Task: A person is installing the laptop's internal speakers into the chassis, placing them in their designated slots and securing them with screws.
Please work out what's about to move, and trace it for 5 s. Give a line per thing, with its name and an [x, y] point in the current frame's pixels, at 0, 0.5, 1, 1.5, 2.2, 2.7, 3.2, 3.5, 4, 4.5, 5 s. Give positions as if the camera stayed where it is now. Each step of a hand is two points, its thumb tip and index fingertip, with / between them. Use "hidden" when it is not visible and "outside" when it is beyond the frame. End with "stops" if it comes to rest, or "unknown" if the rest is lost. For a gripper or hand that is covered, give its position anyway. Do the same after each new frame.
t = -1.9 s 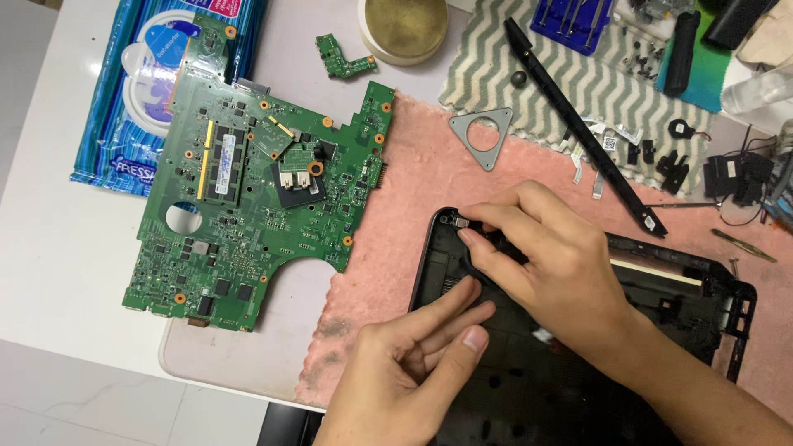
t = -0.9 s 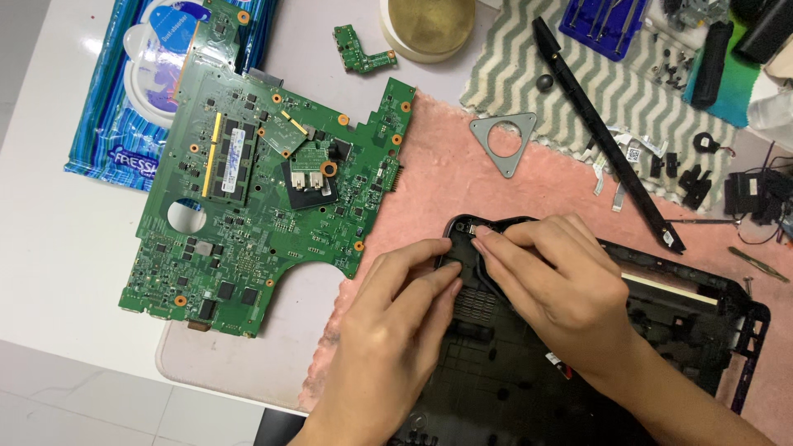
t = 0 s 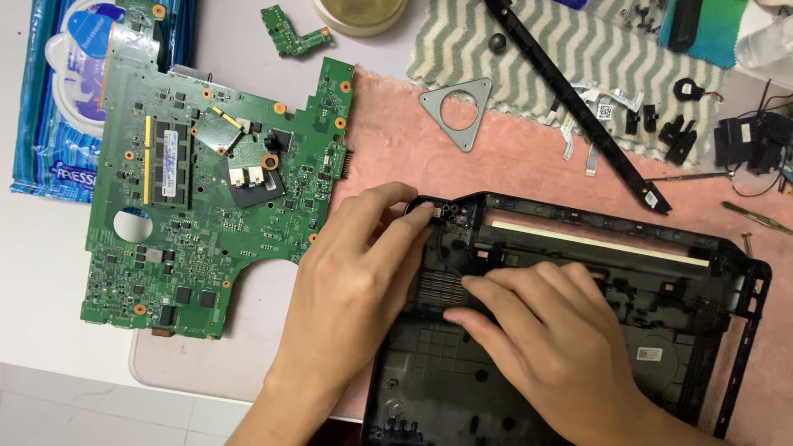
black cable with power jack and white plug: [463, 266] [465, 260] [465, 250] [456, 254] [464, 249] [472, 251] [474, 252] [475, 252] [469, 251] [473, 250] [498, 251]
left hand: [420, 232]/[426, 205] [426, 223]/[417, 225] [437, 231]/[431, 188] [441, 229]/[437, 202] [440, 227]/[437, 200] [440, 226]/[437, 201] [441, 225]/[437, 205] [442, 225]/[438, 203] [442, 223]/[438, 200] [444, 222]/[441, 200] [453, 227]/[450, 197]
right hand: [451, 322]/[468, 282] [490, 282]/[481, 260] [480, 255]/[478, 241] [477, 262]/[468, 251] [522, 272]/[474, 243] [509, 271]/[484, 251] [505, 274]/[487, 259] [508, 271]/[487, 258] [517, 272]/[486, 247] [534, 286]/[487, 256] [532, 284]/[480, 246]

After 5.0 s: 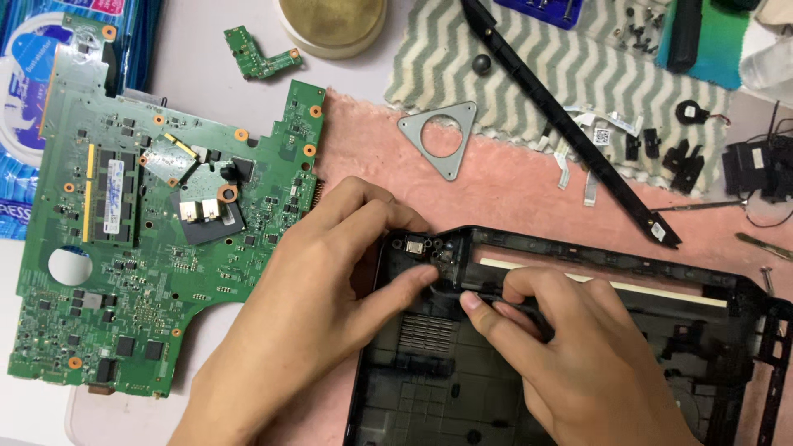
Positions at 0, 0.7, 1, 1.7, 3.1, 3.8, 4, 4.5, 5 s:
black cable with power jack and white plug: [486, 296] [456, 305] [429, 304] [424, 303] [466, 316] [462, 316] [458, 319] [463, 311] [474, 317]
left hand: [431, 272]/[428, 236] [412, 317]/[437, 234] [407, 319]/[433, 231] [404, 291]/[429, 246] [422, 299]/[441, 234] [420, 307]/[440, 237] [417, 307]/[439, 238] [417, 308]/[439, 240] [426, 301]/[441, 229]
right hand: [527, 331]/[466, 288] [484, 330]/[472, 301] [470, 335]/[443, 306] [468, 341]/[431, 311] [510, 334]/[499, 322] [493, 347]/[504, 346] [485, 359]/[495, 359] [490, 321]/[489, 313] [571, 376]/[549, 306]

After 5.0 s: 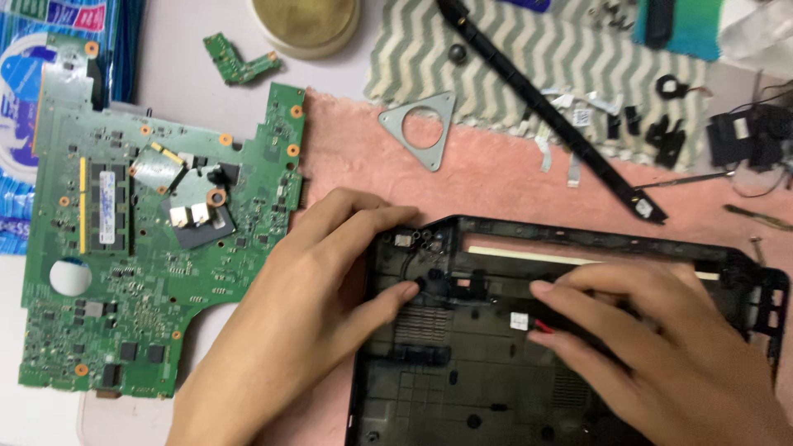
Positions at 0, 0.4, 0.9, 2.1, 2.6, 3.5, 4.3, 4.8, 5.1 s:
black laptop bottom chassis: [551, 365] [566, 358] [543, 338] [514, 320] [563, 350] stops
long metal hinge bracket: hidden hidden outside outside outside outside outside [575, 318] [592, 355]
small square metal bracket: hidden hidden hidden hidden hidden outside outside [700, 291] [775, 384]
left hand: [411, 287]/[422, 216] [413, 294]/[411, 217] [356, 302]/[358, 230] [328, 273]/[327, 214] [360, 265]/[363, 214] [384, 291]/[384, 242] [405, 319]/[412, 265] [559, 267]/[608, 258] [614, 333]/[633, 321]
right hand: [563, 354]/[537, 287] [776, 272]/[786, 240] [771, 332]/[782, 265] [746, 258]/[748, 258] outside outside outside [665, 335]/[673, 263] [733, 403]/[762, 355]

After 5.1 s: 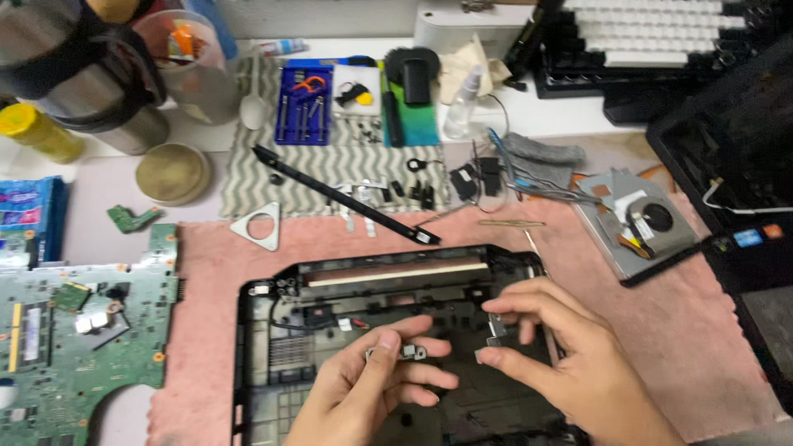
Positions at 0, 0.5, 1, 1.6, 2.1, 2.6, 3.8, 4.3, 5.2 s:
long metal hinge bracket: [399, 353] [433, 396] [507, 423] [556, 418] [571, 434] [580, 430] [570, 380] [525, 389] [553, 442]
small square metal bracket: [497, 331] [593, 318] stops
blue and silver toothbrush: [555, 191] [555, 191] [533, 182] [635, 297] [698, 412] [728, 440] [706, 396] outside [693, 431]
left hand: [393, 329]/[430, 322] [414, 366]/[462, 356] [516, 408]/[522, 363] [559, 418]/[569, 376] [579, 440]/[587, 397] [572, 410]/[597, 387] [546, 361]/[569, 340] [518, 334]/[541, 339] [571, 389]/[609, 376]
right hand: [484, 354]/[484, 314] [588, 332]/[579, 305] [510, 183]/[522, 176] [626, 320]/[627, 297] [668, 427]/[627, 398] [673, 443]/[640, 423] [652, 400]/[636, 371] outside/[645, 438] [633, 441]/[608, 431]

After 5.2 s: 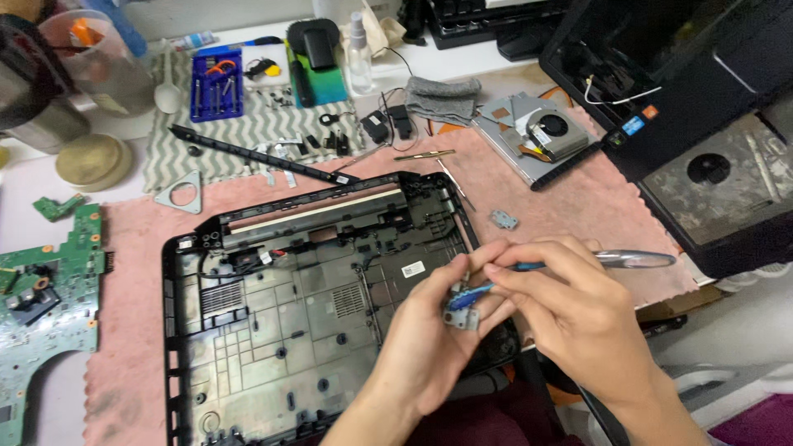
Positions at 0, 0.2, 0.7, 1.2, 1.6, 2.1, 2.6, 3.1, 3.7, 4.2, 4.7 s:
long metal hinge bracket: [461, 315] [462, 328] [453, 310] [444, 292] [451, 295] [459, 299] [459, 298] [458, 298] [464, 303] [325, 296] [250, 273]
small square metal bracket: [503, 219] [503, 219] [503, 218] [484, 250] [474, 252] [508, 260] [496, 256] [502, 252] [511, 263] [376, 255] [314, 231]
blue and silver toothbrush: [564, 263] [566, 258] [566, 223] [560, 256] [567, 242] [612, 232] [620, 232] [634, 232] [606, 228] [569, 216] hidden
left hand: [464, 259]/[501, 246] [478, 276]/[506, 288] [466, 274]/[492, 255] [482, 258]/[487, 232] [464, 259]/[484, 236] [504, 270]/[518, 243] [482, 259]/[507, 236] [493, 258]/[503, 267] [505, 270]/[512, 276] [363, 257]/[371, 262] [291, 232]/[307, 240]
right hand: [511, 280]/[486, 274] [526, 281]/[497, 279] [521, 238]/[506, 207] [498, 273]/[496, 250] [525, 275]/[502, 217] [553, 238]/[557, 240] [561, 236]/[562, 242] [558, 238]/[561, 242] [557, 232]/[561, 231] [531, 213]/[527, 210] [419, 193]/[405, 190]

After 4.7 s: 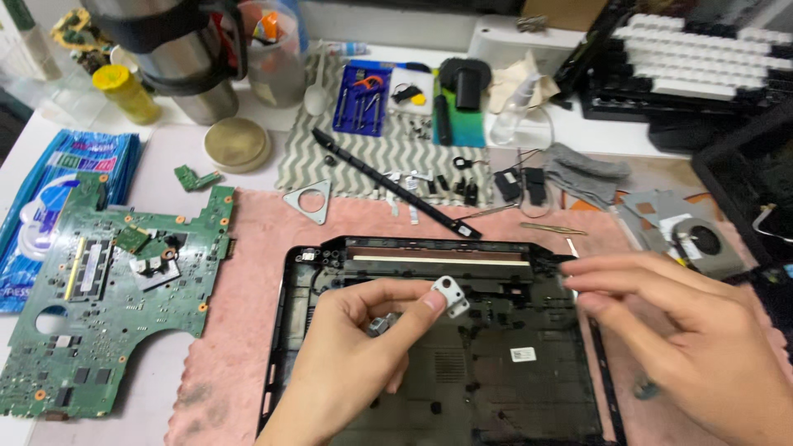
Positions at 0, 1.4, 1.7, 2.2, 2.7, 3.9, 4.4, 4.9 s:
long metal hinge bracket: [382, 325] hidden hidden hidden hidden hidden [271, 303] [417, 362]
small square metal bracket: [451, 296] [302, 253] [301, 255] [308, 256] [311, 257] [326, 258] [331, 253] [338, 248]
left hand: [438, 298]/[442, 304] [317, 305]/[309, 295] [319, 308]/[307, 303] [322, 308]/[314, 310] [322, 307]/[319, 307] [321, 301]/[311, 294] [210, 245]/[290, 216] [382, 267]/[446, 266]
right hand: [588, 302]/[569, 290] [312, 262]/[314, 250] [311, 258]/[312, 254] [318, 258]/[314, 260] [320, 268]/[313, 263] [366, 269]/[334, 263] [343, 333]/[330, 290] [439, 355]/[435, 345]

